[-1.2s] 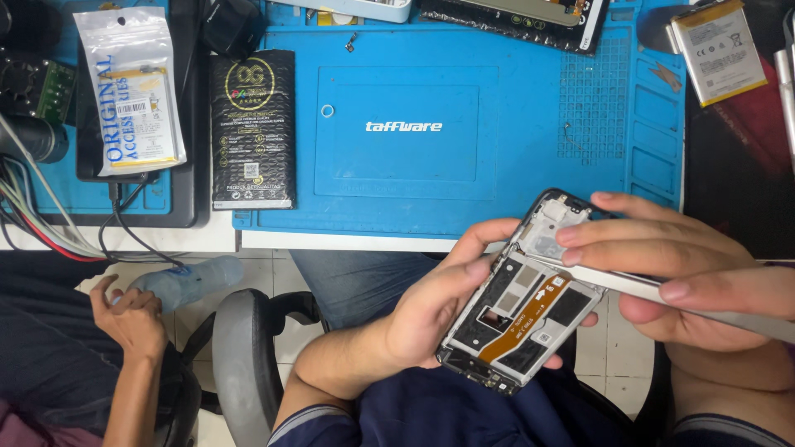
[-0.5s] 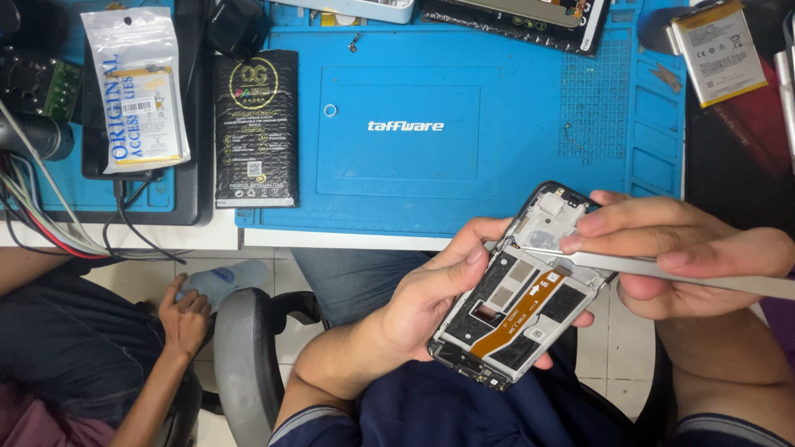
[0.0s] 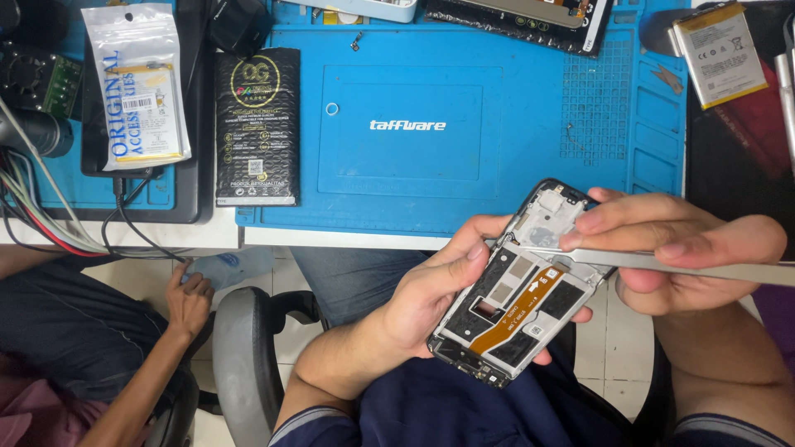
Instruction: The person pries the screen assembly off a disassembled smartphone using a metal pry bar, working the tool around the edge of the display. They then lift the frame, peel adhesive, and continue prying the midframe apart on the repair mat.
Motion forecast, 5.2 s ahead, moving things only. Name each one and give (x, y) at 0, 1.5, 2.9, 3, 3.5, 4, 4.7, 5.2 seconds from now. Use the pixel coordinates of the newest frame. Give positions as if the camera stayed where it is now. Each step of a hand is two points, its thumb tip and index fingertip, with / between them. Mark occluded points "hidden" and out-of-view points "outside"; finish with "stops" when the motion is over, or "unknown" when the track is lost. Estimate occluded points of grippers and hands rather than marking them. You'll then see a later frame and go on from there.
smartphone midframe with orange flex cable: (520, 283) (502, 239) (477, 180) (461, 176) (536, 156) (515, 159) (506, 162) (498, 166)
long straight metal tweezers: (665, 263) (681, 150) stops
silver craft knife: (789, 106) (776, 104) (662, 172) (634, 199) (781, 280) (697, 331) (679, 327) (656, 330)
left hand: (478, 241)/(537, 220) (484, 264)/(488, 162) (382, 292)/(472, 125) (388, 246)/(460, 102) (421, 124)/(585, 110) (398, 142)/(564, 112) (391, 154)/(554, 119) (393, 152)/(544, 116)
right hand: (625, 265)/(659, 222) (777, 119)/outside (614, 191)/(606, 158) (600, 206)/(585, 177) (787, 302)/outside (646, 311)/(714, 335) (631, 306)/(682, 332) (618, 307)/(658, 327)

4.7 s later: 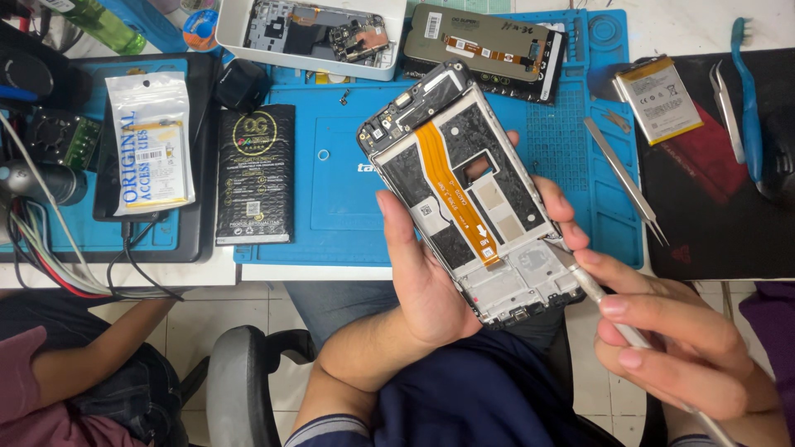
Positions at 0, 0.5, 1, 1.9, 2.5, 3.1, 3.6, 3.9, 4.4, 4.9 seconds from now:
smartphone midframe with orange flex cable: (471, 196) (466, 199) (470, 200) (472, 199) (469, 195) (446, 190) (450, 188) (451, 179) (476, 153) (439, 142)
silver craft knife: (634, 337) (614, 341) (607, 342) (611, 341) (597, 329) (606, 71) outside outside outside hidden
left hand: (372, 192)/(508, 159) (374, 190)/(500, 156) (377, 185)/(503, 160) (380, 182)/(504, 157) (382, 175)/(499, 150) (388, 157)/(477, 154) (394, 153)/(480, 152) (391, 143)/(484, 134) (391, 109)/(523, 86) (357, 116)/(468, 91)
right hand: (599, 323)/(641, 343) (588, 324)/(620, 339) (586, 324)/(599, 305) (591, 329)/(599, 318) (577, 309)/(587, 289) unknown

